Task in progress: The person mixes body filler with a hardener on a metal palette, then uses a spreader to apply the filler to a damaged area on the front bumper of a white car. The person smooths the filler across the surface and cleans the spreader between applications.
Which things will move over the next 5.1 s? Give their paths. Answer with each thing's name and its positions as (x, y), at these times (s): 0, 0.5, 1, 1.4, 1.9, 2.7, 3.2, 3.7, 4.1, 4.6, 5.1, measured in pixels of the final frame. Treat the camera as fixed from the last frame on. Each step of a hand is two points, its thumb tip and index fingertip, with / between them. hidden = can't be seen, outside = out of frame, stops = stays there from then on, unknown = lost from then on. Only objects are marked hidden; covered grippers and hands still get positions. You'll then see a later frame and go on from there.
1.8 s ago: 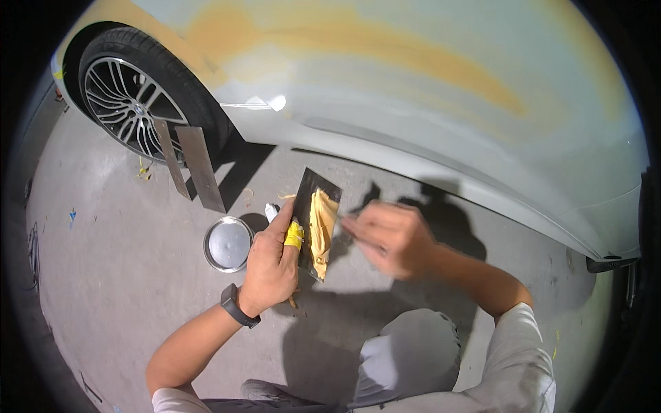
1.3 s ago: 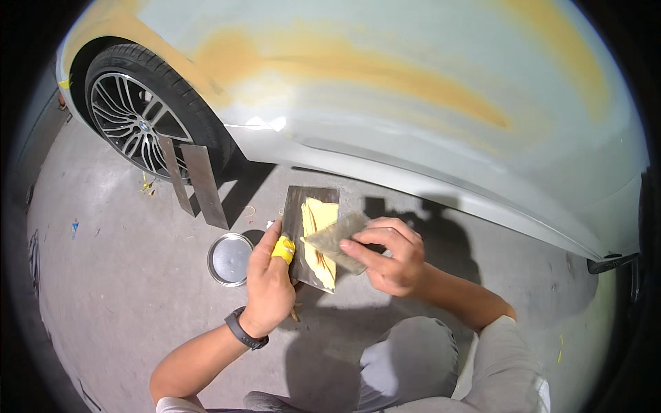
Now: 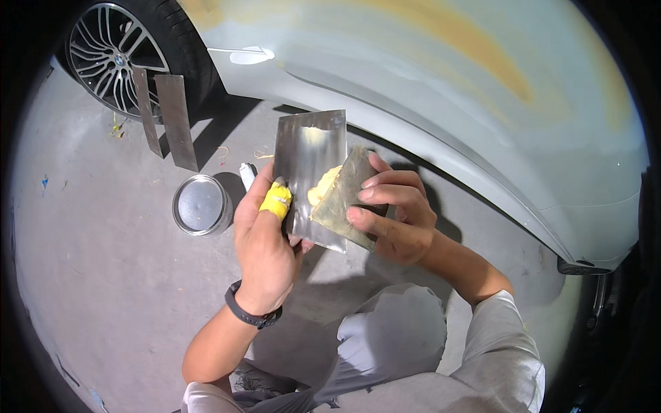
metal palette with yellow filler: (311, 180) (310, 177) (232, 134) (227, 139) (252, 136) (275, 138) (346, 160) (257, 127) (271, 138) (287, 144) (333, 161)
small grey-green spreader: (349, 198) (363, 195) outside outside outside (539, 108) (438, 178) outside outside (534, 97) (451, 169)
left hand: (277, 193)/(297, 155) (270, 204)/(281, 156) (202, 166)/(208, 128) (207, 167)/(216, 125) (223, 156)/(233, 125) (239, 160)/(250, 134) (302, 178)/(321, 144) (225, 154)/(232, 122) (236, 161)/(243, 130) (250, 161)/(261, 136) (294, 175)/(301, 154)
right hand: (362, 215)/(343, 215) (415, 212)/(369, 210) outside outside outside (540, 134)/(523, 114) (472, 198)/(435, 182) (408, 29)/(364, 12) outside (538, 124)/(516, 101) (475, 201)/(455, 169)

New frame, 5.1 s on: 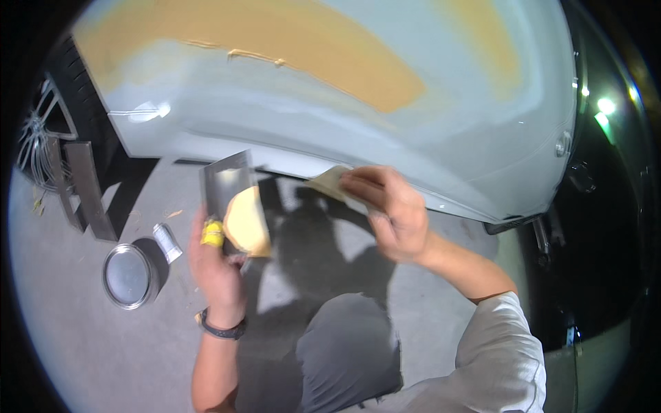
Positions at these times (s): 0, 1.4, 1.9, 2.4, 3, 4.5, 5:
metal palette with yellow filler: (236, 205) (136, 244) (126, 281) stops
small grey-green spreader: (341, 186) (219, 254) (253, 258) (295, 235) (206, 196) (86, 170) (70, 274)
long dark metal blade with thin filler edge: (90, 191) (90, 191) (90, 191) (103, 191) (27, 199) (88, 191) (88, 191)
left hand: (205, 227)/(206, 205) (130, 276)/(127, 258) (97, 248)/(86, 236) (76, 195)/(90, 203) (51, 262)/(40, 245) unknown
right hand: (371, 207)/(344, 186) (228, 260)/(226, 260) (258, 259)/(251, 258) (300, 232)/(293, 228) (226, 218)/(203, 175) (101, 186)/(105, 174) (97, 303)/(91, 294)

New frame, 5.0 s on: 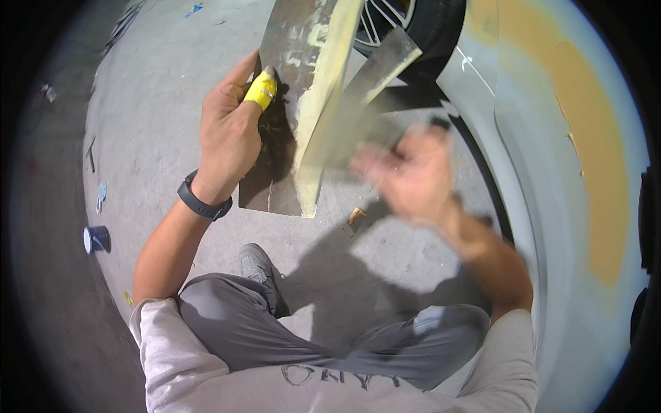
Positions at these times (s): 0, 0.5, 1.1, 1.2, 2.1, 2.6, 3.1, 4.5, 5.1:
small grey-green spreader: (349, 134) (312, 137) (388, 406) (407, 391) hidden hidden hidden (632, 144) (638, 243)
long filler-speckled metal blade: (297, 98) (248, 253) (163, 132) (136, 65) hidden hidden hidden hidden hidden
left hand: (251, 98)/(258, 54) (210, 248)/(227, 200) (189, 183)/(186, 147) (223, 141)/(189, 109) (536, 197)/(555, 150) (536, 133)/(547, 84) (544, 171)/(566, 129) (513, 120)/(522, 86) (552, 187)/(569, 158)
right hand: (354, 178)/(352, 165) (340, 186)/(322, 159) (399, 374)/(379, 412) (453, 350)/(434, 364) unknown

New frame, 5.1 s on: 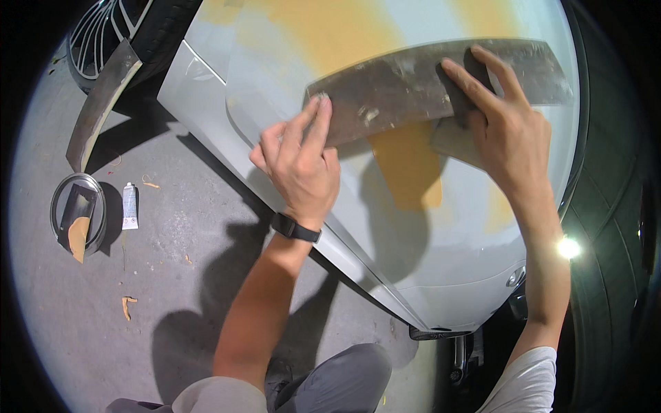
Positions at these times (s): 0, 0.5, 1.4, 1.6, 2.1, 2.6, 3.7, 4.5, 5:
small grey-green spreader: (458, 140) (438, 54) (459, 157) (464, 195) (464, 250) (476, 265) (412, 20) (462, 163) (466, 238)
long filler-speckled metal blade: (434, 85) outside (443, 104) (455, 142) (464, 212) (486, 227) outside (427, 117) (463, 200)
left hand: (314, 145)/(330, 103) (258, 96)/(276, 46) (319, 163)/(336, 121) (338, 190)/(358, 155) (370, 238)/(392, 221) (370, 248)/(395, 225) (247, 71)/(256, 33) (339, 172)/(344, 138) (379, 237)/(388, 212)
right hand: (481, 105)/(448, 66) (450, 9)/outside (481, 122)/(459, 87) (490, 159)/(459, 127) (490, 231)/(472, 208) (497, 244)/(486, 220) outside (486, 126)/(461, 97) (494, 214)/(467, 190)

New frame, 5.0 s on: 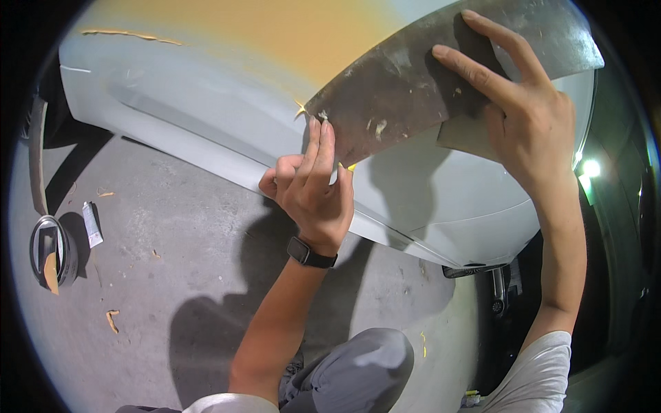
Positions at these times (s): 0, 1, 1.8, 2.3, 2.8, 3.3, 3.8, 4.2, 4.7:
small grey-green spreader: (468, 136) (462, 57) hidden (460, 9) (499, 158) (428, 37) hidden hidden hidden
long filler-speckled metal blade: (444, 74) outside hidden outside (483, 104) outside hidden hidden hidden
left hand: (339, 167)/(332, 125) (264, 141)/(255, 83) (129, 38)/outside (276, 82)/(265, 28) (377, 177)/(391, 144) (241, 132)/(214, 67) unknown
right hand: (506, 89)/(439, 49) (494, 16)/outside unknown

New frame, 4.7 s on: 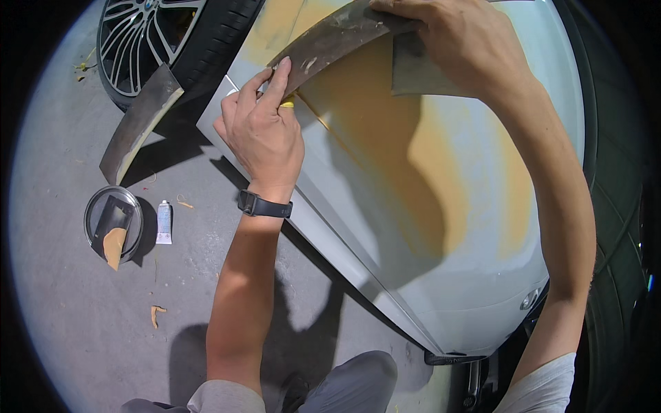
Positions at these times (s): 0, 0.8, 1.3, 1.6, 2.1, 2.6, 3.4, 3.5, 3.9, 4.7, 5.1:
small grey-green spreader: (421, 70) (452, 152) (468, 223) (472, 252) (473, 281) (473, 297) (424, 89) (421, 76) (420, 55) (441, 138) (458, 201)
long filler-speckled metal blade: (356, 26) (421, 101) (457, 175) (467, 209) (474, 248) (476, 268) (371, 34) (366, 27) (338, 20) (375, 98) (408, 168)
left hand: (273, 108)/(291, 63) (322, 166)/(341, 126) (364, 218)/(382, 188) (376, 244)/(398, 215) (400, 274)/(416, 255) (406, 292)/(423, 272) (275, 120)/(294, 75) (269, 111)/(288, 67) (265, 89)/(284, 48) (311, 151)/(327, 112) (350, 201)/(367, 168)
right hand: (419, 27)/(395, 5) (467, 110)/(446, 82) (479, 192)/(471, 169) (485, 224)/(479, 204) (501, 262)/(478, 242) (495, 281)/(480, 264) (436, 51)/(419, 33) (430, 34)/(414, 19) (427, 13)/(408, 1) (463, 88)/(439, 64) (480, 166)/(469, 143)

